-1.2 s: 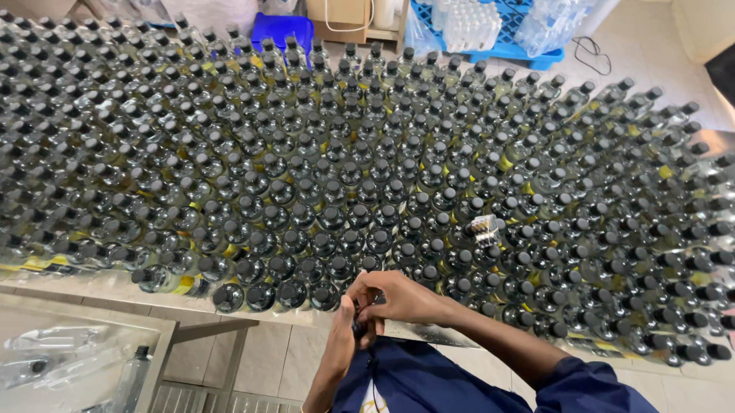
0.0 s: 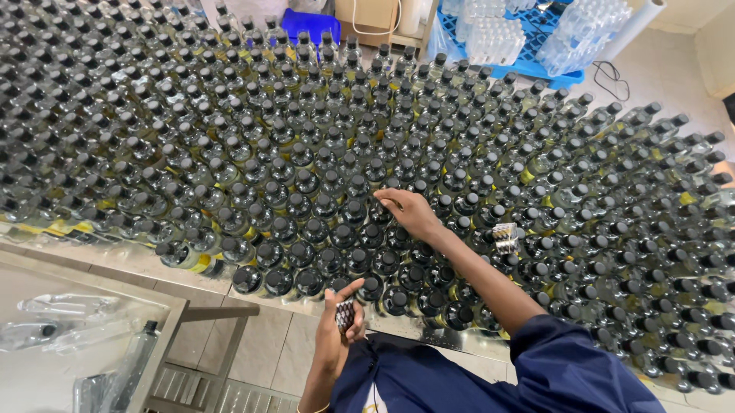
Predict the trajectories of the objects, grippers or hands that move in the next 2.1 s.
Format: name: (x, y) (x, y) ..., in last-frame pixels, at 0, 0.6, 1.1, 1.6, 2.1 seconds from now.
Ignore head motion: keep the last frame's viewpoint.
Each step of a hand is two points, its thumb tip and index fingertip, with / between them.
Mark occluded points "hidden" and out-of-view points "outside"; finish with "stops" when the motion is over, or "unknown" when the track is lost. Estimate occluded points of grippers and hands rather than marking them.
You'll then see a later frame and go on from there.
stack of black patterned neck seals: (345, 315) (344, 313) (366, 316) (361, 313) (337, 323)
black bottle neck seal: hidden hidden hidden (374, 291) (369, 230)
left hand: (329, 291)/(362, 281) (329, 291)/(364, 283) (352, 284)/(388, 289) (349, 287)/(377, 288) (322, 299)/(352, 285)
right hand: (383, 203)/(374, 193) (383, 217)/(383, 206) (367, 304)/(358, 291) (374, 282)/(367, 281) (373, 230)/(364, 223)

